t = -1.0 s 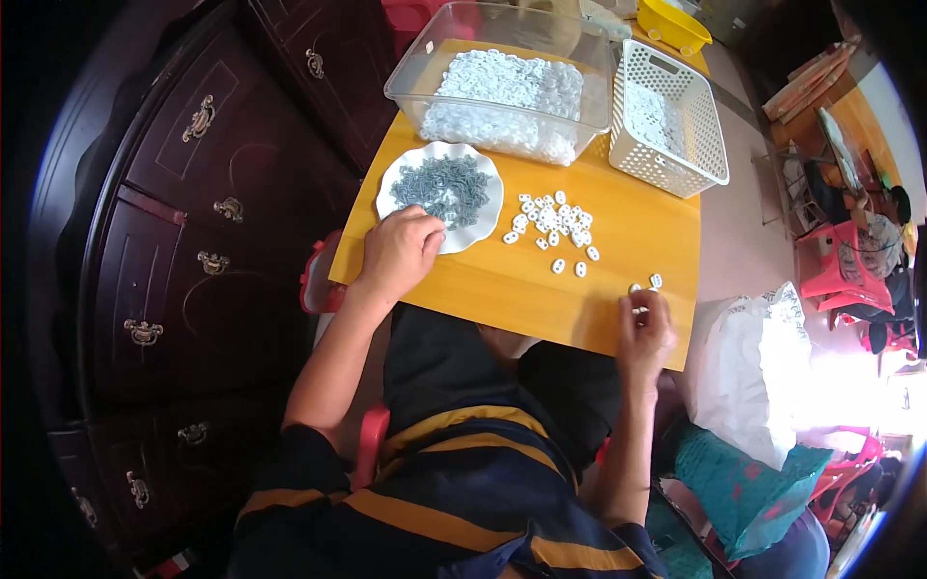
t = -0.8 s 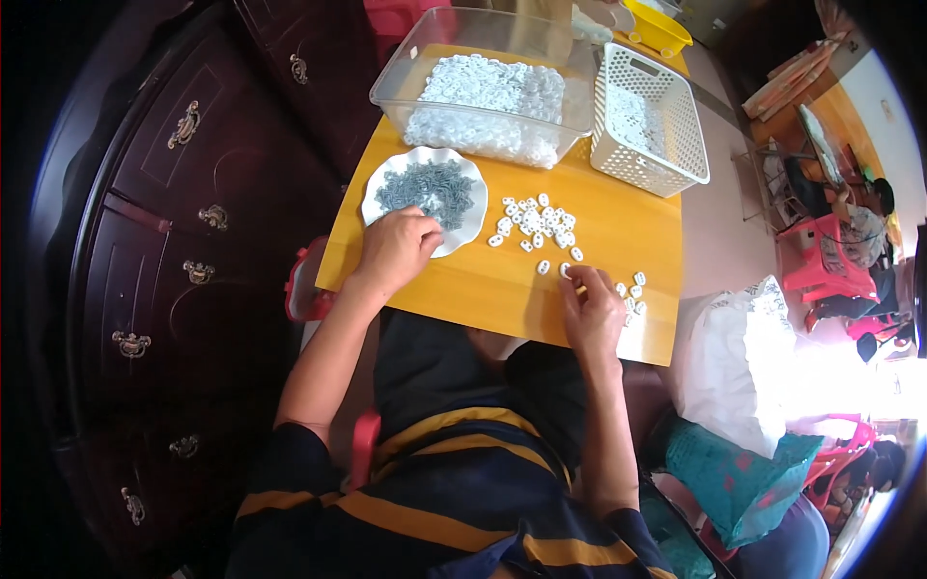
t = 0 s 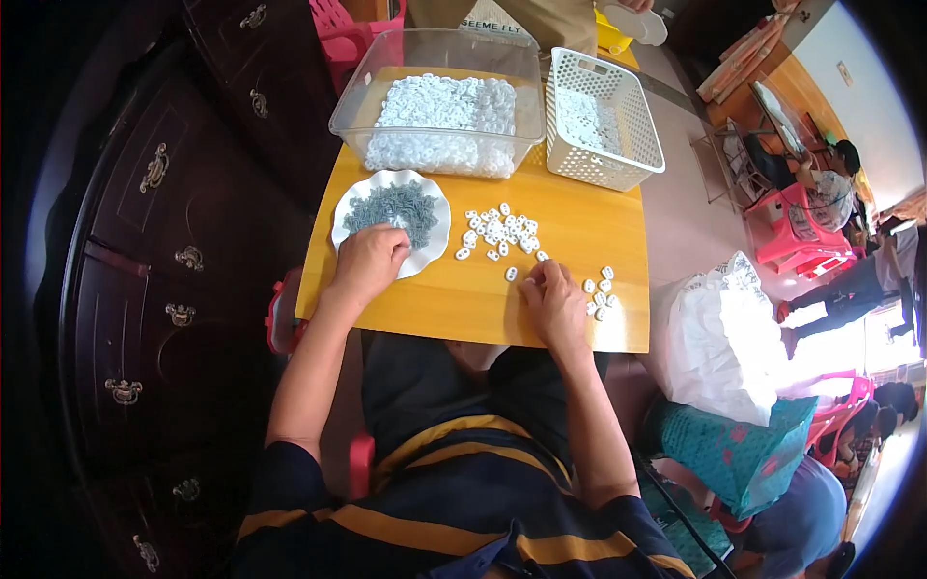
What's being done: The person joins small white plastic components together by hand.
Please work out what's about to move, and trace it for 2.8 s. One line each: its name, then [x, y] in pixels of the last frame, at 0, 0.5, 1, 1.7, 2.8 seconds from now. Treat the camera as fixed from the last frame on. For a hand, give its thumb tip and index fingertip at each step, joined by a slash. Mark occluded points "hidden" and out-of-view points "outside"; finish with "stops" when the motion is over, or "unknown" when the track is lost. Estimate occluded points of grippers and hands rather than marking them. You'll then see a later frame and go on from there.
right hand: [531, 281]/[541, 276] [538, 283]/[542, 274] [497, 257]/[501, 259] [472, 257]/[478, 252] [464, 273]/[477, 262]

